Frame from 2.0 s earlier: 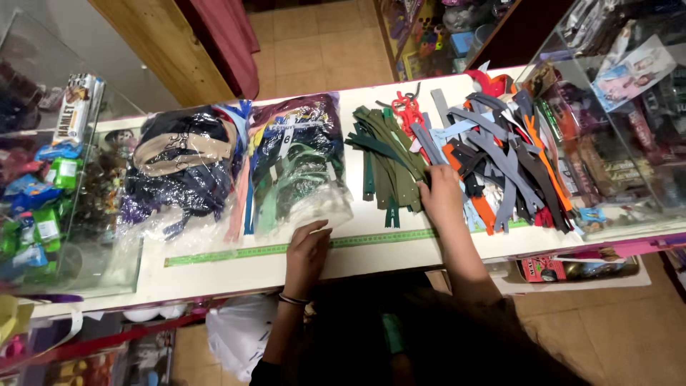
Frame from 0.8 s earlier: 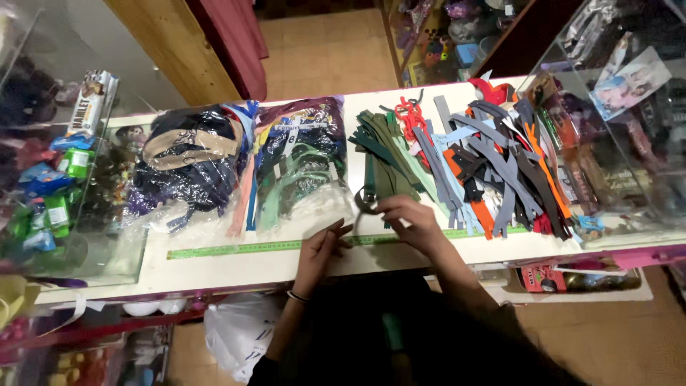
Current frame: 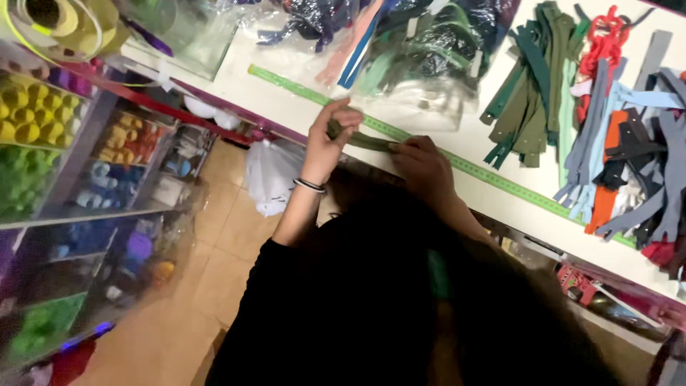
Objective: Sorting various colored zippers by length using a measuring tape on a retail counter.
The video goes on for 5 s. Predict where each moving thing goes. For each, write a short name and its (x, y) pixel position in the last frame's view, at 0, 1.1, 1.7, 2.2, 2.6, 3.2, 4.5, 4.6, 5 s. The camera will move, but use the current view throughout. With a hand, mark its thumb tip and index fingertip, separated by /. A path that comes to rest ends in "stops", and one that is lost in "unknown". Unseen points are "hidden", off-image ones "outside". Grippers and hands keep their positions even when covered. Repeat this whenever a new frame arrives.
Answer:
olive green zipper: (367, 142) (287, 100) (288, 101) (385, 114) (441, 74) hidden hidden hidden hidden
dark teal zipper: (536, 62) (536, 62) (536, 62) (536, 62) (536, 62) (536, 62) (536, 62) (536, 82) (488, 138)
left hand: (356, 128)/(349, 99) (255, 101)/(256, 90) (257, 102)/(261, 96) (349, 150)/(357, 149) (393, 103)/(393, 91) (405, 110)/(408, 99) (422, 129)/(434, 123) (422, 130)/(433, 123) (442, 148)/(457, 144)
right hand: (385, 167)/(396, 160) (328, 165)/(321, 139) (330, 154)/(326, 125) (357, 162)/(367, 138) (403, 96)/(420, 73) (420, 114)/(407, 104) (543, 124)/(555, 121) (549, 124)/(553, 126) (531, 145)/(528, 142)

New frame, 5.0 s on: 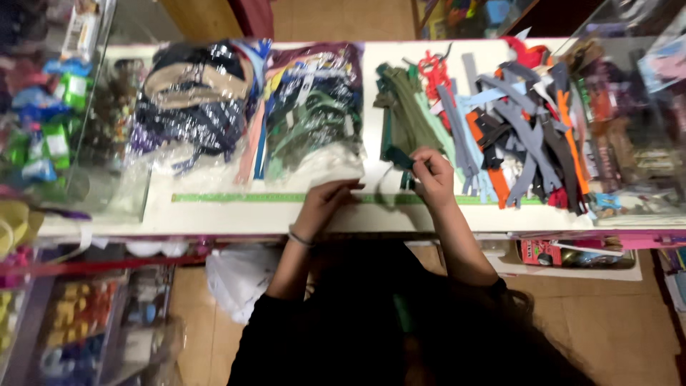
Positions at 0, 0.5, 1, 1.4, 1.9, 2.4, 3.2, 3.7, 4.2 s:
dark teal zipper: (390, 167) (305, 215) (280, 218) (283, 209) (266, 211) (221, 210) (260, 203) (304, 150) hidden
left hand: (350, 192)/(359, 183) (296, 207)/(282, 186) (239, 224)/(217, 213) (232, 219)/(225, 215) (235, 228)/(227, 222) (193, 222)/(178, 221) (244, 239)/(242, 234) (295, 182)/(291, 172) (321, 188)/(322, 178)
right hand: (415, 161)/(413, 160) (329, 223)/(322, 219) (322, 215)/(313, 211) (327, 208)/(319, 207) (312, 234)/(307, 225) (283, 258)/(263, 227) (297, 240)/(294, 231) (326, 182)/(320, 165) (394, 150)/(391, 138)

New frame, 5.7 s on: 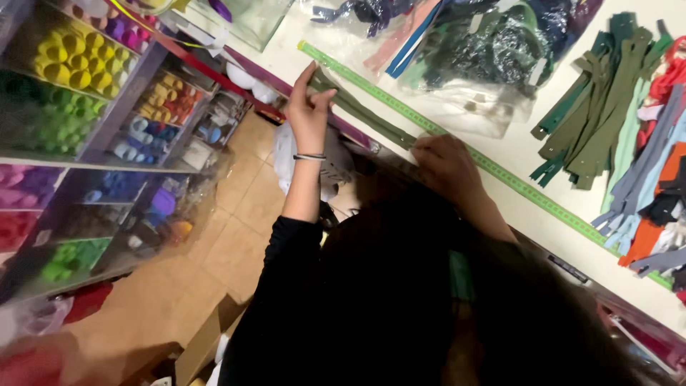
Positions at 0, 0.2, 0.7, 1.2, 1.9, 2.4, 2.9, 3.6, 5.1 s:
olive green zipper: (364, 115) (348, 107) (343, 84) (339, 79) (339, 75) (364, 102) (470, 83) hidden hidden
left hand: (332, 91)/(315, 69) (317, 79)/(316, 73) (301, 64)/(301, 51) (305, 78)/(303, 61) (303, 75)/(303, 55) (334, 119)/(330, 102) (432, 112)/(425, 107) (464, 136)/(472, 129) (431, 121)/(437, 114)
right hand: (412, 161)/(413, 156) (407, 160)/(402, 150) (367, 158)/(369, 126) (370, 156)/(373, 122) (374, 155)/(374, 117) (380, 149)/(387, 144) (486, 118)/(486, 123) (588, 140)/(615, 130) (460, 161)/(456, 157)

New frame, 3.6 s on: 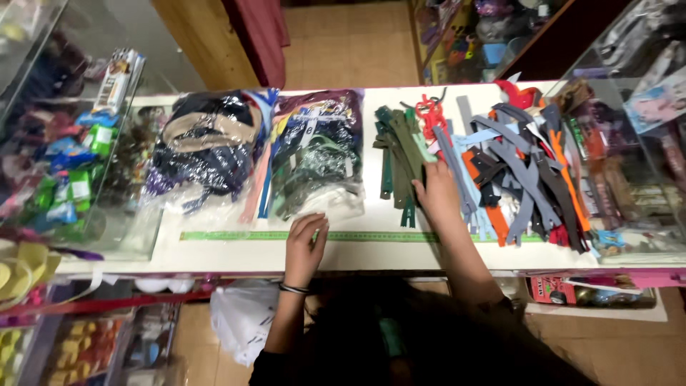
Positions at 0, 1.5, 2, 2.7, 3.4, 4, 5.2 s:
olive green zipper: hidden (323, 242) (264, 253) (225, 251) (217, 245) (266, 236) hidden
left hand: (328, 227)/(329, 221) (302, 230)/(304, 223) (243, 247)/(215, 241) (201, 255)/(190, 245) (200, 253)/(182, 241) (244, 274)/(244, 265) (334, 230)/(334, 217)
right hand: (411, 181)/(420, 167) (337, 245)/(334, 244) (304, 254)/(297, 246) (281, 297)/(268, 266) (263, 279)/(258, 258) (308, 266)/(304, 251) (407, 182)/(409, 178)

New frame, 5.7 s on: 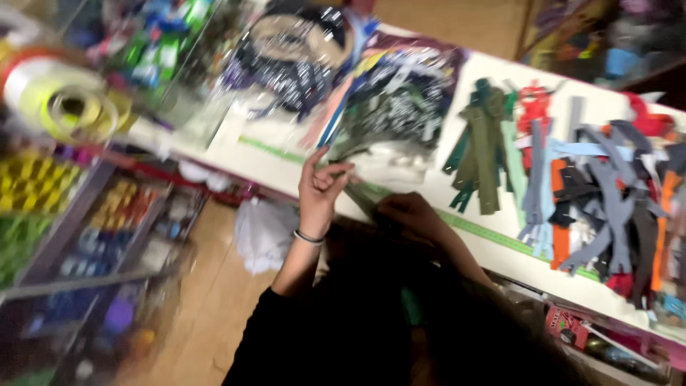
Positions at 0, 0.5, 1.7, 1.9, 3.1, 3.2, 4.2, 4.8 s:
olive green zipper: (363, 200) (311, 180) (281, 161) (293, 170) (387, 128) hidden hidden hidden
left hand: (347, 177)/(326, 146) (287, 178)/(271, 165) (252, 154)/(244, 149) (263, 165)/(255, 162) (369, 149)/(356, 152) (354, 153)/(337, 146) (347, 161)/(336, 156) (412, 192)/(411, 190)
right hand: (380, 210)/(379, 211) (346, 203)/(351, 195) (317, 212)/(314, 191) (318, 209)/(316, 187) (378, 167)/(374, 148) (380, 164)/(365, 140) (369, 153)/(378, 129) (492, 169)/(499, 161)

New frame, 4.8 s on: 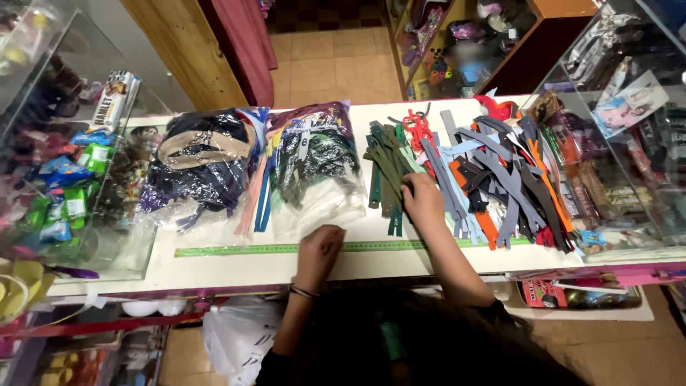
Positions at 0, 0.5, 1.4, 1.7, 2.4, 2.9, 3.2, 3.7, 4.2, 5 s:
dark olive green zipper: hidden hidden (404, 170) (408, 180) (350, 233) (332, 238) (307, 252) (259, 263) (231, 264) (217, 258)
light olive green zipper: hidden hidden hidden (401, 170) (400, 190) stops
left hand: (343, 234)/(342, 232) (346, 246)/(347, 242) (366, 242)/(367, 241) (362, 235)/(369, 230) (338, 230)/(337, 234) (324, 239)/(321, 238) (280, 253)/(273, 251) (234, 270)/(216, 276) (222, 269)/(199, 261) (201, 263)/(181, 254)
right hand: (401, 189)/(404, 181) (404, 190)/(406, 184) (419, 187)/(426, 184) (414, 183)/(423, 192) (414, 192)/(422, 196) (351, 237)/(347, 240) (329, 245)/(328, 250) (309, 271)/(309, 269) (289, 291)/(277, 270) (268, 289)/(262, 261)

